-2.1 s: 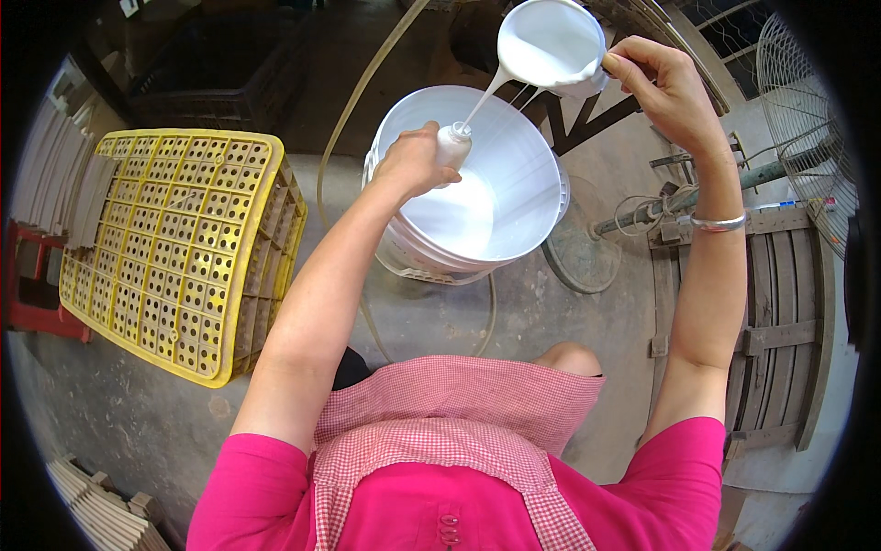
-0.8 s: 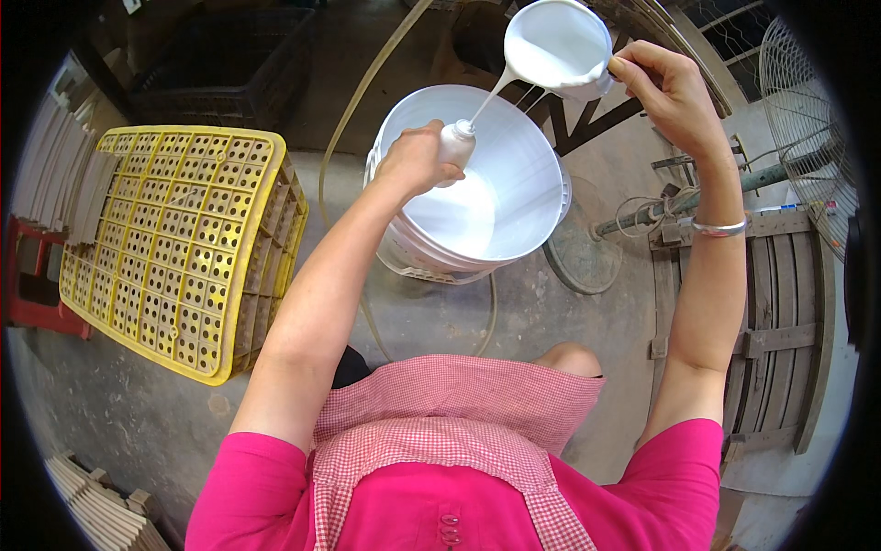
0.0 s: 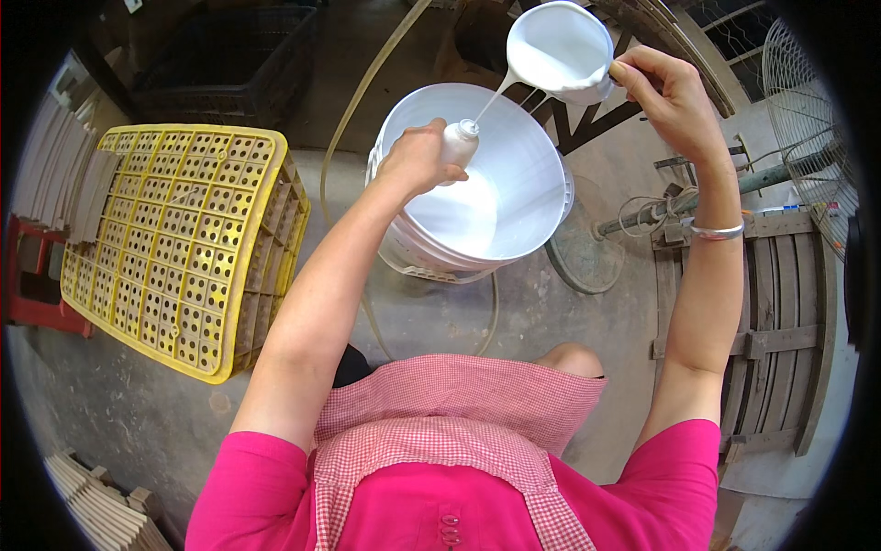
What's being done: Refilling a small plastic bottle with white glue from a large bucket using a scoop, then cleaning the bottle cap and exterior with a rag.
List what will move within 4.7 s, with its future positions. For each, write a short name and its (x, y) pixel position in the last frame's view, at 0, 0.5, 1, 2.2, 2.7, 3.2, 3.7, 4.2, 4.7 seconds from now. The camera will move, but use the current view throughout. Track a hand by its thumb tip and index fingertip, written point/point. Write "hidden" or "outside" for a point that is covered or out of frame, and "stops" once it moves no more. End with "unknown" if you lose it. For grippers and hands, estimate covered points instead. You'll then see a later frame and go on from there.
small white plastic bottle: (458, 143) (459, 143) (448, 100) (460, 134) (441, 123) (406, 149) (393, 141) (358, 128) (391, 157)
plastic scoop cup with wire handle: (560, 52) (561, 56) (506, 178) (517, 215) (517, 215) (517, 215) (517, 215) hidden hidden
round white bucket lid: (570, 190) (570, 190) (570, 190) (570, 190) (570, 190) (548, 193) (597, 166) (487, 158) (475, 154)
left hand: (461, 181)/(440, 144) (460, 180)/(440, 144) (471, 134)/(443, 92) (477, 160)/(451, 130) (462, 149)/(433, 109) (434, 172)/(397, 132) (424, 168)/(381, 127) (398, 153)/(349, 115) (411, 183)/(360, 135)
right hand: (612, 70)/(611, 70) (612, 71)/(611, 72) (535, 187)/(538, 182) (496, 152)/(490, 118) (513, 287)/(519, 269) (553, 184)/(576, 165) (602, 259)/(620, 205) (459, 263)/(451, 198) (456, 278)/(463, 196)

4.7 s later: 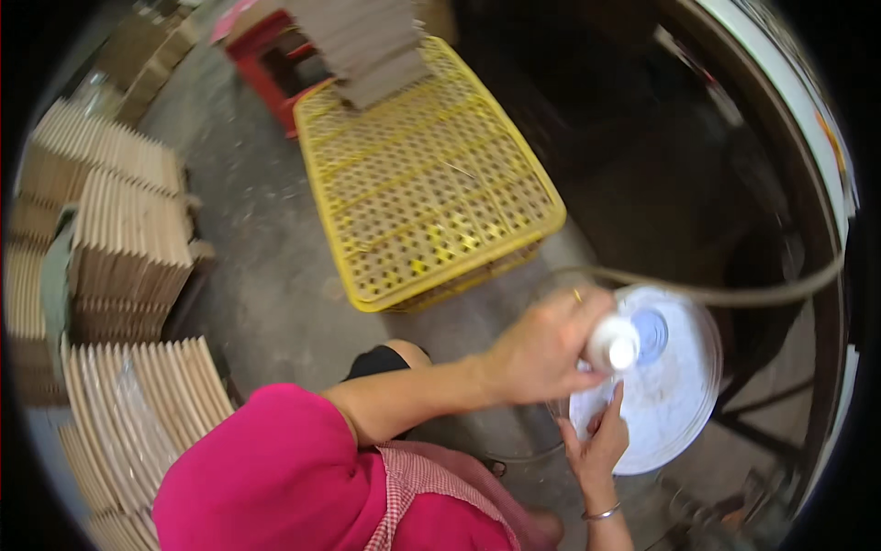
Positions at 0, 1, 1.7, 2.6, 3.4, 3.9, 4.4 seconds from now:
small white plastic bottle: (610, 343) hidden hidden outside outside outside outside
right hand: (559, 422)/(621, 384) (615, 506)/(642, 506) (277, 55)/(296, 71) outside outside outside outside

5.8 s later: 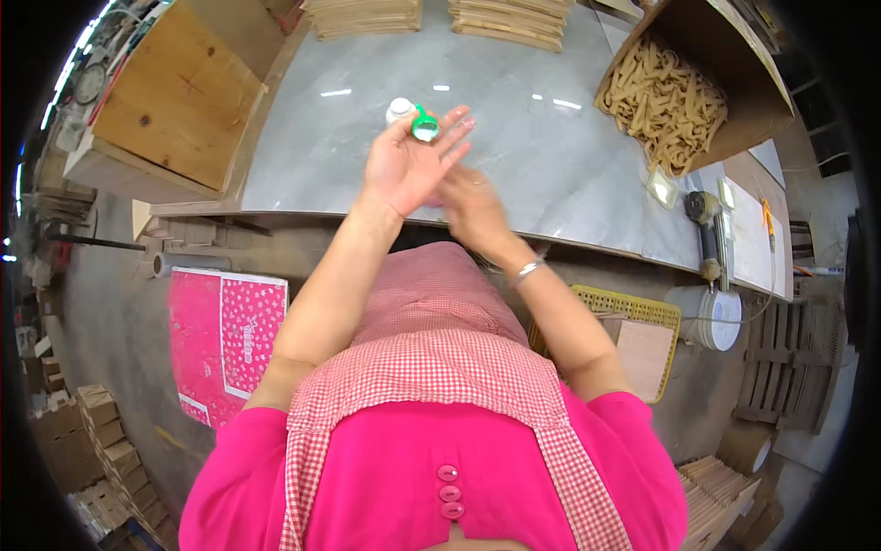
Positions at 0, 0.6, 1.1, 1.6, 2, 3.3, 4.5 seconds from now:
green nozzle cap: (425, 127) (453, 157) (459, 154) (431, 133) (438, 127) (455, 162) (479, 153)
pink rag: (443, 193) (498, 115) (521, 131) (506, 118) (465, 101) (500, 126) (475, 125)
left hand: (410, 113)/(435, 113) (450, 142)/(465, 144) (451, 136)/(482, 128) (433, 119)/(456, 120) (434, 111)/(453, 108) (449, 147)/(475, 140) (473, 146)/(487, 146)
right hand: (453, 197)/(437, 187) (494, 112)/(494, 113) (503, 132)/(505, 117) (508, 109)/(502, 105) (471, 102)/(473, 89) (511, 121)/(509, 128) (484, 127)/(484, 134)

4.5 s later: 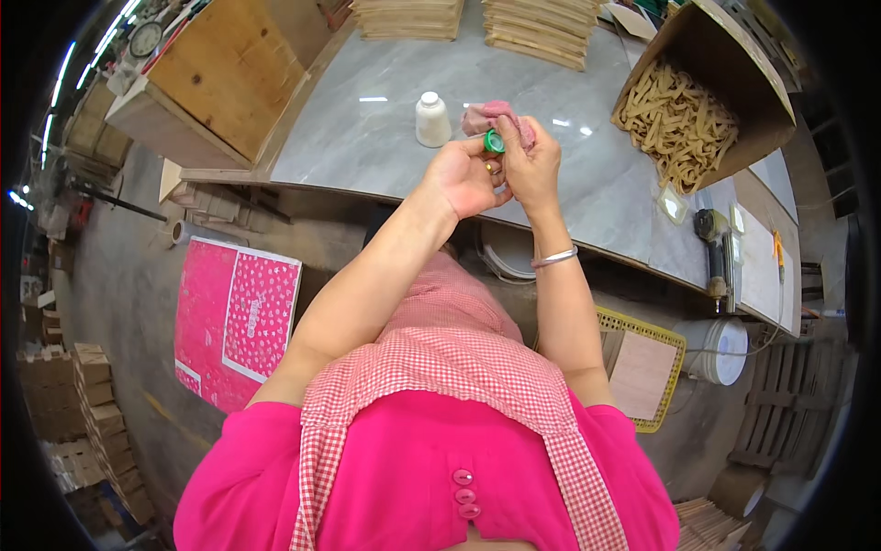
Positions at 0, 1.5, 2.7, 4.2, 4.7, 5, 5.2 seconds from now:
small white plastic bottle: (432, 121) (432, 121) (453, 124) (485, 100) (502, 141) (500, 118) (503, 121)
green nozzle cap: (494, 141) (526, 138) (454, 101) (497, 71) (519, 119) (518, 97) (524, 97)
pink rag: (493, 120) (615, 195) stops
left hand: (489, 137)/(502, 138) (520, 130)/(533, 142) (468, 134)/(442, 112) (504, 116)/(489, 84) (510, 179)/(522, 151) (525, 140)/(505, 109) (519, 137)/(496, 98)
right hand: (500, 119)/(500, 127) (554, 155)/(565, 121) (452, 112)/(454, 95) (471, 85)/(508, 81) (500, 140)/(534, 124) (488, 102)/(523, 113) (494, 98)/(525, 111)

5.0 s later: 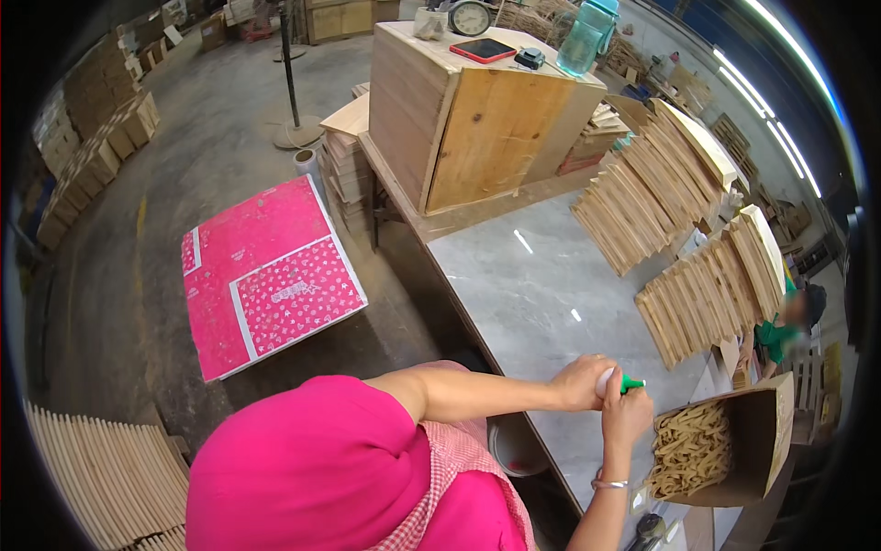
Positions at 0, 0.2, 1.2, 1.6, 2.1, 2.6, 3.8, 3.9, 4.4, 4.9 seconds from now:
small white plastic bottle: (607, 383) (605, 384) (576, 380) (567, 370) (566, 382) (522, 318) (544, 364) (539, 374) (555, 377) (560, 375)
green nozzle cap: (630, 383) (632, 384) (611, 385) (589, 367) (554, 331) (511, 288) (530, 377) (535, 391) (551, 357) (555, 354)
pink rag: (611, 470) (611, 470) (611, 470) (612, 459) (596, 389) (614, 407) (549, 372) (554, 366) (581, 381) (591, 386)
left hand: (605, 407)/(614, 378) (603, 401)/(615, 363) (586, 364)/(589, 374) (570, 353)/(574, 361) (572, 363)/(577, 370) (528, 294)/(542, 314) (544, 342)/(563, 354) (543, 351)/(558, 364) (557, 355)/(571, 380) (566, 351)/(576, 375)
right hand: (613, 371)/(621, 392) (618, 370)/(623, 391) (596, 372)/(602, 393) (612, 451)/(624, 446) (618, 363)/(618, 362) (605, 408)/(619, 398) (560, 360)/(557, 351) (565, 367)/(561, 366) (586, 388)/(589, 382) (589, 387)/(595, 384)

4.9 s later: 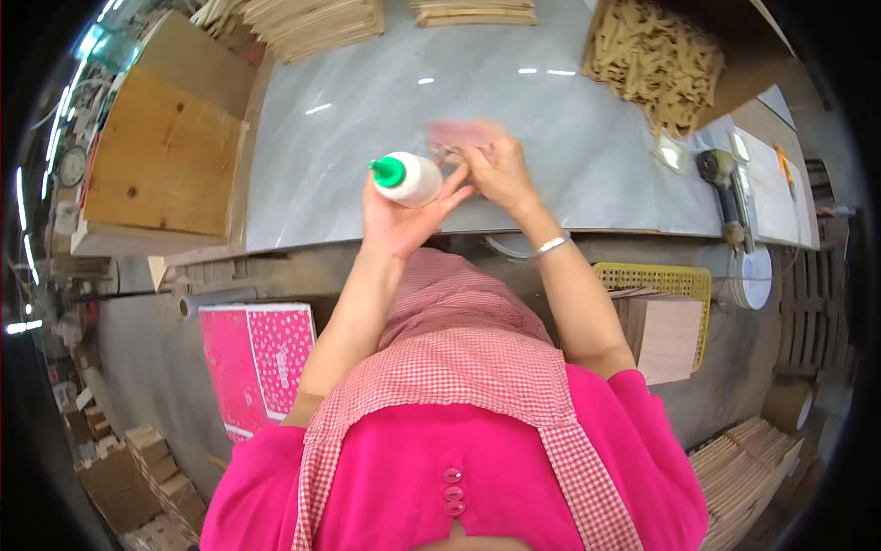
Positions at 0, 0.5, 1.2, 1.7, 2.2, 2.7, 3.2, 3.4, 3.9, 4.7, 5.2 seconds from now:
small white plastic bottle: (410, 179) (419, 183) (608, 160) (663, 172) (557, 155) (411, 148) (397, 152) (393, 160) (378, 145) (381, 136) (410, 197)
green nozzle cap: (387, 171) (398, 190) (615, 110) (658, 149) (551, 97) (399, 87) (384, 52) (373, 60) (353, 81) (356, 73) (431, 127)
pink rag: (461, 138) (443, 149) (484, 138) (484, 138) (484, 138) (456, 132) (353, 100) (343, 96) (428, 185) (363, 227) (402, 114)
left hand: (390, 156)/(434, 152) (399, 161)/(443, 152) (541, 192)/(552, 199) (484, 153)/(491, 157) (536, 130)/(548, 129) (368, 120)/(423, 114) (357, 107)/(405, 95) (359, 115)/(403, 103) (322, 118)/(387, 108) (311, 115)/(396, 99) (346, 140)/(447, 139)
right hand: (459, 141)/(463, 130) (434, 153)/(436, 142) (592, 159)/(623, 146) (649, 176)/(673, 180) (540, 178)/(583, 146) (469, 139)/(467, 127) (376, 111)/(360, 84) (376, 122)/(358, 102) (456, 201)/(434, 188) (407, 209)/(378, 192) (428, 96)/(407, 43)

